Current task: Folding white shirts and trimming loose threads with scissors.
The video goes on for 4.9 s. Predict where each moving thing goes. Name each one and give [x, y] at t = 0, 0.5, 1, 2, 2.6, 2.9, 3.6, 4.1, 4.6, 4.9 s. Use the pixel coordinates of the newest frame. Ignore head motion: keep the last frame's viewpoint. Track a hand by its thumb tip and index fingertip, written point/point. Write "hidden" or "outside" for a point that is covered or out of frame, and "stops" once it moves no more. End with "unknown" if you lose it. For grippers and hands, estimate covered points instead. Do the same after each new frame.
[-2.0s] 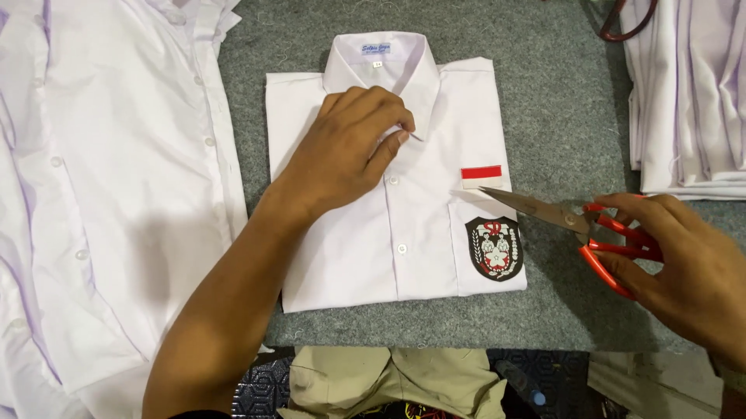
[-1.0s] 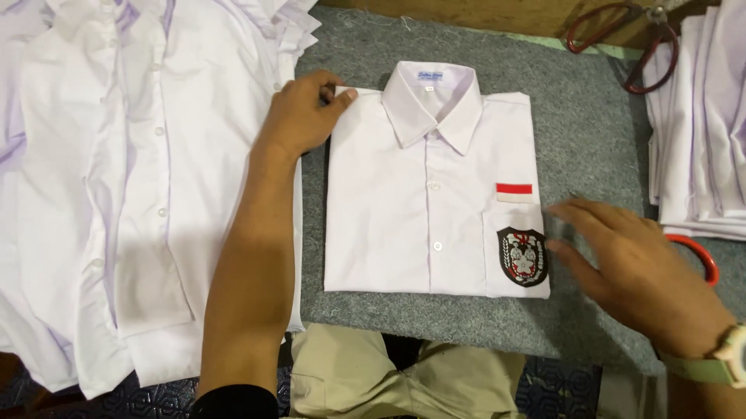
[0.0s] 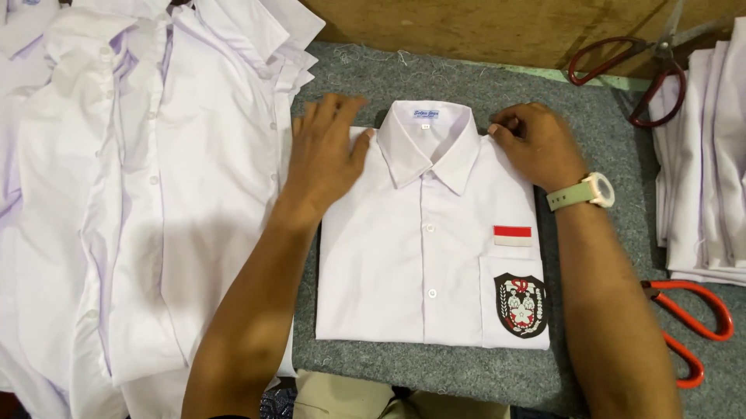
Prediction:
left hand: [364, 138]/[365, 104] [399, 165]/[420, 147] [401, 139]/[414, 130] [411, 182]/[416, 165] [409, 182]/[419, 168] [405, 178]/[417, 130] [335, 130]/[336, 126] [322, 123]/[329, 124] [342, 149]/[325, 154] [358, 147]/[352, 154]
right hand: [494, 126]/[495, 118] [448, 175]/[443, 133] [460, 147]/[451, 138] [456, 169]/[450, 156] [439, 174]/[446, 183] [439, 173]/[449, 185] [421, 177]/[426, 167] [427, 176]/[435, 156] [539, 312]/[557, 272] [415, 357]/[433, 307]

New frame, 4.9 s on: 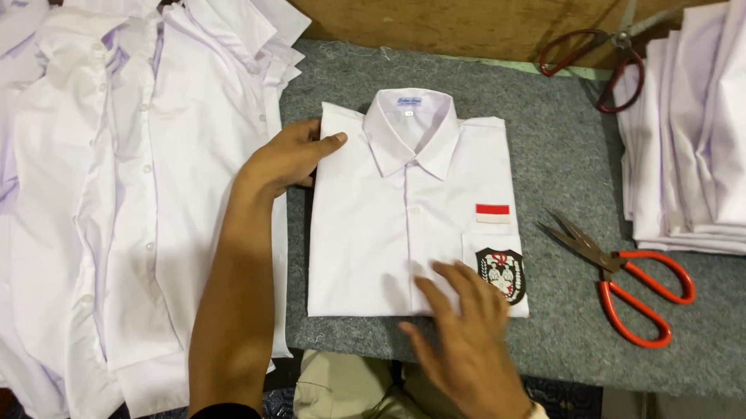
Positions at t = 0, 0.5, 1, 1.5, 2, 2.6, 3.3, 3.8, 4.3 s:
folded white shirt with badge: [415, 211] [416, 214] [417, 210] [413, 211] [413, 220] [419, 238] [440, 245] [517, 268] [463, 228]
left hand: [343, 134]/[338, 142] [331, 120]/[340, 138] [338, 124]/[337, 122] [339, 151]/[317, 129] [328, 312]/[303, 246] [346, 332]/[299, 267] [402, 341]/[458, 335] [366, 262]/[375, 238] [309, 177]/[316, 157]
right hand: [403, 328]/[417, 279] [359, 318]/[359, 272] [507, 231]/[518, 241] [500, 262]/[522, 257] [511, 303]/[530, 286] [416, 358]/[426, 303] [517, 268]/[502, 255] [651, 308]/[664, 288] [607, 260]/[632, 218]

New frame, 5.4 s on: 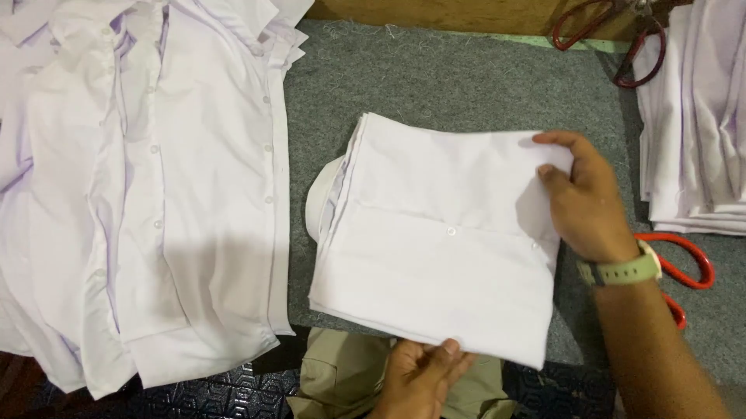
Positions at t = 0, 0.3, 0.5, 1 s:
folded white shirt with badge: [441, 235] [448, 219] [442, 214] [442, 214]
left hand: [452, 343]/[453, 319] [444, 373]/[459, 356] [323, 206]/[325, 193] [362, 130]/[341, 132]
right hand: [546, 166]/[534, 145] [505, 142]/[501, 108] [402, 229]/[390, 198] [362, 313]/[366, 287]

